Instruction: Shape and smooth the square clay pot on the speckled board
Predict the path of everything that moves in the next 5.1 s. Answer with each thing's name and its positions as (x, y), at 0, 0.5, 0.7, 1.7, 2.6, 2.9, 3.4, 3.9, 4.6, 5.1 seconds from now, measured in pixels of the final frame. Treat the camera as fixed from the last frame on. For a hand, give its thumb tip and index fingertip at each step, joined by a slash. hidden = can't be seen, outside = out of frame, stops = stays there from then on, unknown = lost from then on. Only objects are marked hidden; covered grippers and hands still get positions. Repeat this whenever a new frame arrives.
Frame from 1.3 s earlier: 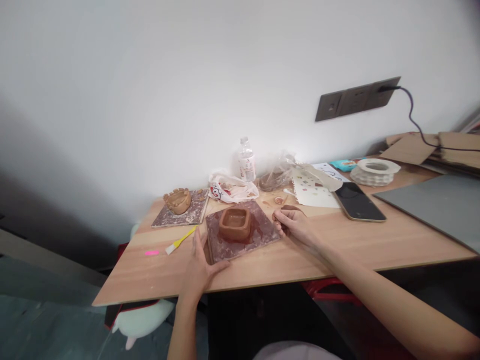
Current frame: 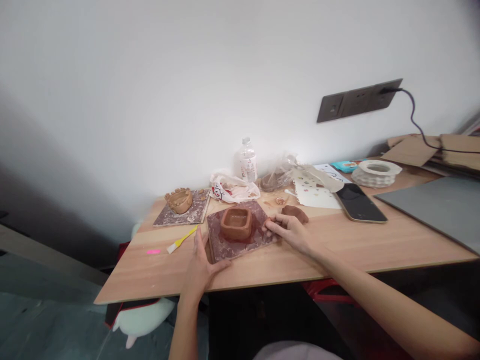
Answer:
right hand: (263, 223)/(265, 232) (287, 207)/(289, 218) (298, 207)/(300, 212) (298, 213)/(297, 214) (276, 221)/(276, 225) (269, 216)/(268, 218) (291, 209)/(291, 213) (251, 229)/(250, 230) (250, 230)/(252, 233) (247, 228)/(254, 228)

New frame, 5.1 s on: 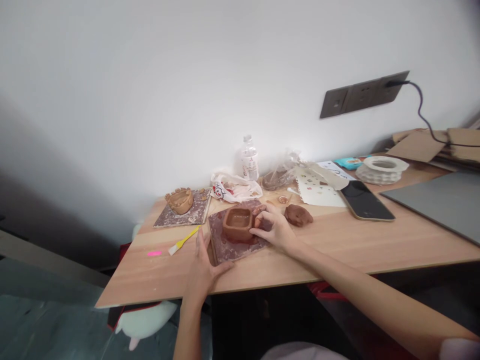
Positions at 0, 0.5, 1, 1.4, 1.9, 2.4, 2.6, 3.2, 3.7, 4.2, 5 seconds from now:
right hand: (250, 228)/(258, 229) (258, 234)/(259, 238) (259, 241)/(256, 242) (259, 246)/(252, 231) (251, 256)/(250, 232) (249, 258)/(249, 231) (251, 256)/(250, 232) (253, 252)/(250, 233) (253, 252)/(249, 233) (252, 251)/(249, 233) (250, 230)/(248, 224)

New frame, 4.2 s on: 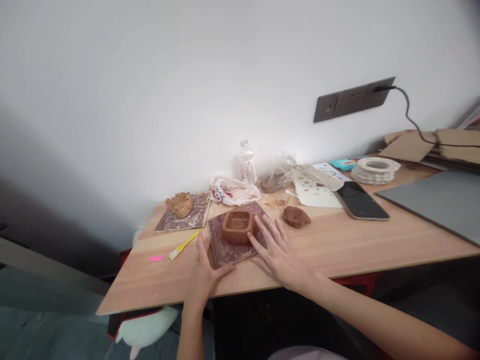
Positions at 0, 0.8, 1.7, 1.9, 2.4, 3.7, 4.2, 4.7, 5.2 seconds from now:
right hand: (252, 254)/(248, 236) (250, 233)/(247, 227) (250, 233)/(248, 231) (251, 233)/(248, 230) (251, 235)/(248, 230) (250, 234)/(247, 230) (249, 235)/(248, 231) (267, 228)/(263, 228) (259, 251)/(256, 243)

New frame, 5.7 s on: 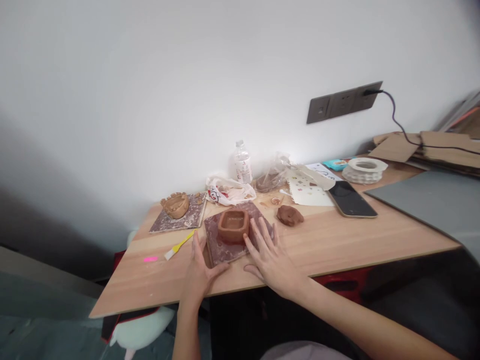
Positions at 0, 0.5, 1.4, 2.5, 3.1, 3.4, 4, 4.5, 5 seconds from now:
right hand: (244, 263)/(243, 233) (245, 258)/(246, 232) (239, 256)/(239, 230) (245, 259)/(243, 233) (240, 258)/(244, 233) (238, 260)/(243, 233) (238, 259)/(244, 233) (245, 260)/(249, 239) (293, 225)/(292, 219)

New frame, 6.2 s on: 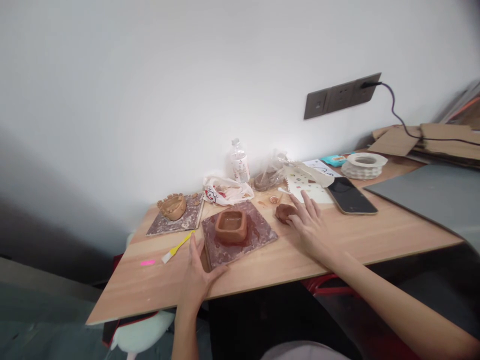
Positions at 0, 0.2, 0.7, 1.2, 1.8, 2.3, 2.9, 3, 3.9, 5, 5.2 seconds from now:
right hand: (294, 222)/(289, 224) (290, 220)/(290, 223) (250, 234)/(249, 237) (243, 236)/(246, 234) (243, 234)/(245, 226) (242, 232)/(245, 226) (240, 235)/(237, 222) (240, 236)/(237, 222) (240, 235)/(240, 232) (244, 233)/(237, 229) (250, 236)/(241, 225)

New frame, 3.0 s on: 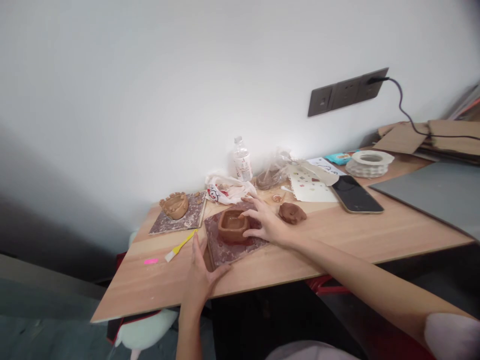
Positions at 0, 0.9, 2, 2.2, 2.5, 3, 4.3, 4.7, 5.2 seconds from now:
right hand: (243, 235)/(240, 220) (244, 234)/(243, 231) (248, 232)/(240, 228) (254, 235)/(245, 224) (250, 255)/(244, 233) (250, 252)/(249, 229) (247, 253)/(247, 231) (243, 255)/(245, 233) (245, 250)/(243, 229)

